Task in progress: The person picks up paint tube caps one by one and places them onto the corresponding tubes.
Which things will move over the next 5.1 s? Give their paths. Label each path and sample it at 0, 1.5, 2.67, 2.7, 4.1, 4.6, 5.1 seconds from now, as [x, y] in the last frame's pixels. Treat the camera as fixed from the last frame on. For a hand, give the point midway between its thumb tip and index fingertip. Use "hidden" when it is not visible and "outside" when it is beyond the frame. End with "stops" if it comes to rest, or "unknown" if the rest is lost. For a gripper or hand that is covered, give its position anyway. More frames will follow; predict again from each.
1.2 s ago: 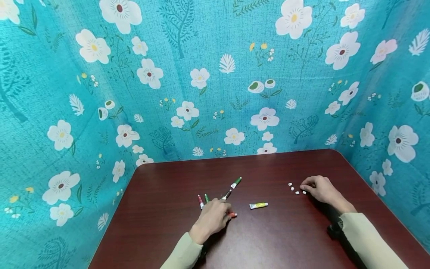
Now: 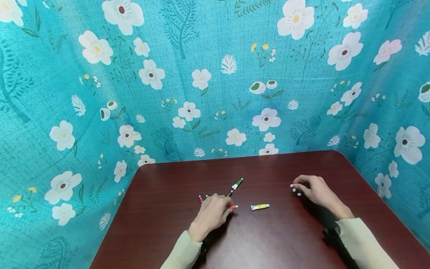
orange paint tube: [232, 208] [236, 202] [237, 199] [237, 199] [241, 199] stops
small white tube cap: [292, 185] [279, 183] [269, 187] [269, 187] [258, 196] [256, 198] [254, 199]
left hand: [236, 209] [240, 203] [241, 200] [241, 200] [245, 200] stops
right hand: [298, 186] [283, 184] [273, 188] [272, 188] [261, 198] [259, 200] [257, 201]

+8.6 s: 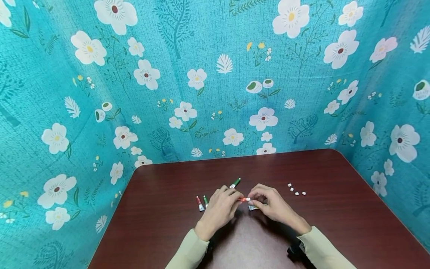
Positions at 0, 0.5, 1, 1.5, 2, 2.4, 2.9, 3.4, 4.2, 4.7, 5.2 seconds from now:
orange paint tube: [242, 200] [242, 199] [242, 200] [241, 199] [241, 195] [240, 189] stops
small white tube cap: [248, 199] [248, 199] [248, 198] [247, 197] [247, 194] [245, 189] stops
left hand: [245, 199] [246, 200] [246, 199] [245, 199] [245, 195] [244, 190] stops
right hand: [252, 202] [253, 202] [252, 202] [254, 200] [251, 196] [250, 191] stops

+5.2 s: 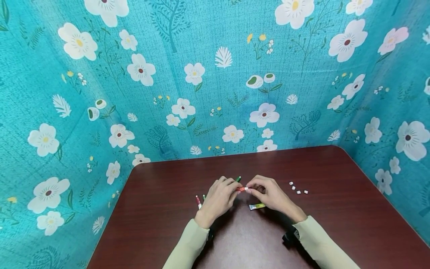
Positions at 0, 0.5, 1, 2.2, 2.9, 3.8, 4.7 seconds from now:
orange paint tube: [241, 190] [240, 189] [240, 189] [241, 191] [244, 190] [250, 189] [257, 193]
small white tube cap: [247, 189] [246, 188] [246, 188] [247, 189] [250, 188] [257, 187] [263, 191]
left hand: [244, 190] [244, 189] [244, 189] [246, 191] [248, 191] [252, 190] [259, 194]
right hand: [250, 191] [250, 191] [251, 191] [251, 191] [253, 190] [261, 187] [269, 183]

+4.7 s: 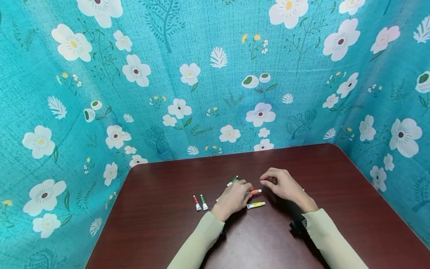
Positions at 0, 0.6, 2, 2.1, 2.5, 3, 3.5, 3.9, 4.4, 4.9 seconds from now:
left hand: [256, 193] [256, 198] [249, 186] [247, 185] [243, 181] [240, 177] [239, 176] [239, 180] stops
right hand: [265, 182] [271, 178] [279, 175] [280, 174] [284, 173] [289, 173] [290, 176] [290, 180] stops

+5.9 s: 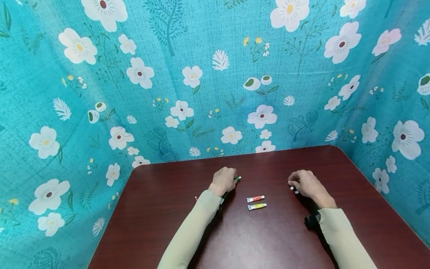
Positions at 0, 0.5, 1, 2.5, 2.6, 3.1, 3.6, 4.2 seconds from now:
small white tube cap: [290, 182] [288, 181] [286, 180] [277, 177] [276, 176] [273, 178] [271, 179] [268, 181]
right hand: [293, 183] [292, 182] [290, 180] [281, 178] [280, 177] [277, 179] [275, 181] [272, 182]

